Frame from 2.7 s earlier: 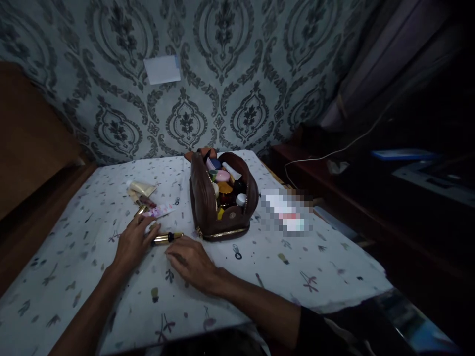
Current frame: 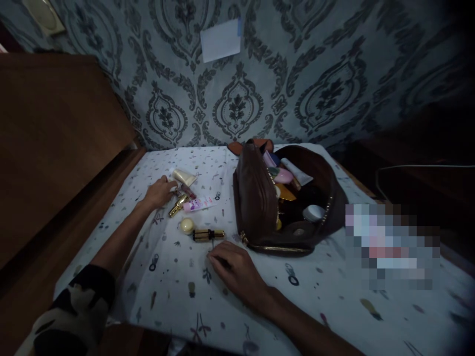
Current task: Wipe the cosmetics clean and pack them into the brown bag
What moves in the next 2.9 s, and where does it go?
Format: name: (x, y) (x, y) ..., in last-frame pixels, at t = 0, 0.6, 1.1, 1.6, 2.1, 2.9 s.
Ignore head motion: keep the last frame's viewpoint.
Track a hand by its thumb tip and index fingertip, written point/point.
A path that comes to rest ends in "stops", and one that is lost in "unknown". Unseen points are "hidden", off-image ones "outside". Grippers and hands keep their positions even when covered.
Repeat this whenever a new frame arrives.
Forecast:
white wet wipe: (171, 183) (157, 196) (203, 253) (196, 240) (190, 236) (177, 185)
slim beige tube with silver cap: (174, 185) (166, 195) (212, 243) (210, 258) (210, 253) (195, 211)
left hand: (172, 192)/(178, 187) (170, 196)/(167, 198) (216, 236)/(210, 236) (208, 222)/(198, 239) (204, 208)/(200, 219) (184, 184)/(183, 187)
right hand: (211, 256)/(209, 265) (211, 257)/(206, 260) (211, 250)/(206, 243) (207, 262)/(201, 253) (213, 255)/(207, 249) (211, 257)/(205, 258)

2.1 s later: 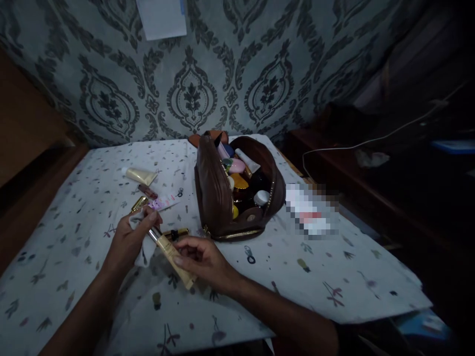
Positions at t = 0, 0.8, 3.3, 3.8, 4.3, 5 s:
white wet wipe: (144, 245) (129, 187) hidden (162, 299) (163, 352) (224, 297)
wide cream tube with white cap: (140, 176) (140, 176) (163, 253) (172, 245) (179, 252) (305, 197)
slim beige tube with silver cap: (171, 256) (156, 214) stops
left hand: (158, 211)/(156, 222) (138, 185)/(138, 189) unknown
right hand: (170, 261)/(167, 253) (173, 261)/(167, 263) (165, 281)/(165, 255) (160, 281)/(164, 249) (160, 319)/(170, 263) (336, 234)/(334, 197)

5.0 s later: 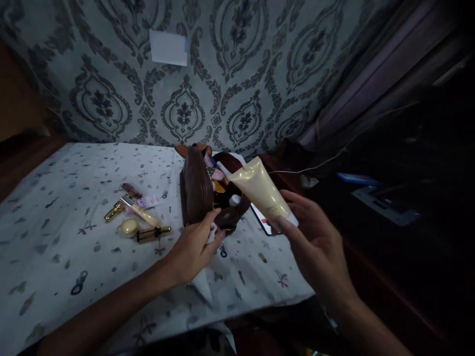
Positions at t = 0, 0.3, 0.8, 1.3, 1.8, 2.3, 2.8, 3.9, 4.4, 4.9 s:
white wet wipe: (203, 272) (212, 246) (213, 249) (212, 249) (212, 249) (212, 245) (211, 246) (177, 253) (184, 251) (131, 182)
wide cream tube with white cap: (263, 195) (262, 189) (240, 191) (233, 188) (231, 192) (231, 197) stops
left hand: (223, 231)/(225, 212) (216, 239)/(228, 220) (209, 246)/(226, 219) (211, 244)/(227, 218) (214, 244)/(228, 217) (217, 241)/(231, 216) (218, 240)/(230, 217) (176, 225)/(185, 222) (173, 243)/(182, 236) (138, 170)/(130, 174)
right hand: (277, 214)/(279, 194) (273, 187)/(279, 176) (241, 183)/(240, 175) (229, 179)/(230, 177) (230, 188)/(225, 180) (232, 194)/(229, 186) (231, 197)/(224, 188) (181, 276)/(177, 262) (188, 245)/(182, 246) (190, 235)/(178, 245)

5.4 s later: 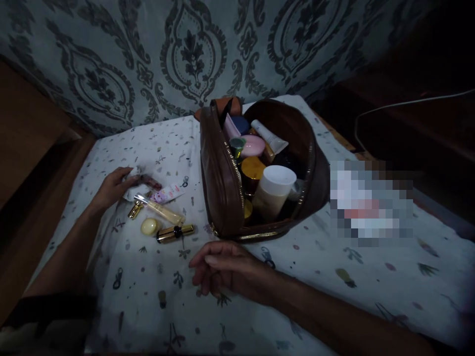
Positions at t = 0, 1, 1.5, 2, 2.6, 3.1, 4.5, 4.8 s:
white wet wipe: (136, 184) hidden hidden (106, 238) (132, 211) (139, 221) hidden (143, 224)
shiny gold cosmetic tube: (138, 206) hidden hidden (143, 232) (138, 238) (148, 241) (153, 232) (160, 231)
right hand: (205, 257)/(194, 267) (213, 260)/(195, 271) (212, 258)/(194, 269) (193, 266)/(175, 248) (139, 282)/(147, 253) (150, 270)/(157, 263) (162, 256)/(165, 238) (170, 229)/(166, 243)

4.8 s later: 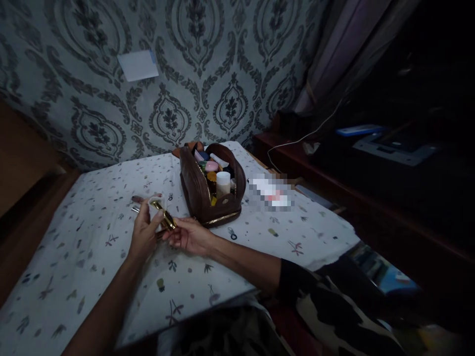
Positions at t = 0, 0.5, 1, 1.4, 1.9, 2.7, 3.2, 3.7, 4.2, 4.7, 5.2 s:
white wet wipe: (154, 209) (148, 222) (163, 218) (153, 216) (154, 222) (160, 223) (144, 221) (163, 223) (172, 226) (218, 230) (213, 230)
shiny gold cosmetic tube: (164, 215) (158, 227) (160, 210) (158, 205) (165, 223) (165, 226) (158, 228) (175, 219) (194, 220) (248, 174) (229, 186)
left hand: (164, 208)/(161, 198) (139, 201)/(153, 216) (172, 217)/(170, 212) (165, 210)/(161, 217) (167, 219)/(168, 234) (169, 233)/(171, 227) (161, 218)/(158, 224) (168, 225)/(171, 221) (184, 219)/(185, 223) (224, 227)/(220, 200) (217, 229)/(223, 207)
right hand: (170, 215)/(167, 227) (164, 235)/(164, 234) (171, 220)/(166, 229) (168, 222)/(168, 233) (169, 221)/(166, 209) (169, 221)/(176, 220) (168, 222)/(172, 223) (171, 220)/(174, 222) (193, 217)/(198, 217) (255, 171)/(259, 167) (231, 189)/(230, 182)

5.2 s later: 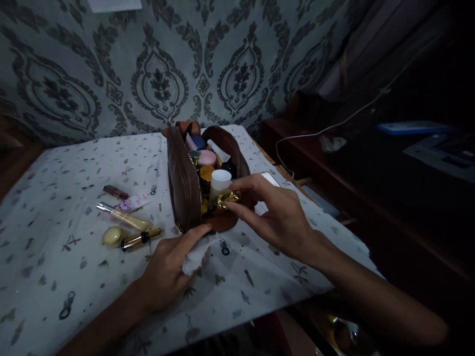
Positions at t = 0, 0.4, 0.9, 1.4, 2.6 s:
white wet wipe: (195, 258) (198, 260) (201, 262) (201, 270) (194, 264)
shiny gold cosmetic tube: (225, 199) (216, 200) (217, 199) (218, 206) (201, 196)
left hand: (202, 254)/(213, 225) (201, 257)/(211, 223) (200, 258)/(207, 219) (196, 268)/(211, 234) (195, 264)/(206, 238)
right hand: (228, 203)/(228, 192) (220, 202)/(210, 196) (225, 200)/(209, 186) (230, 207)/(217, 194) (206, 192)/(195, 189)

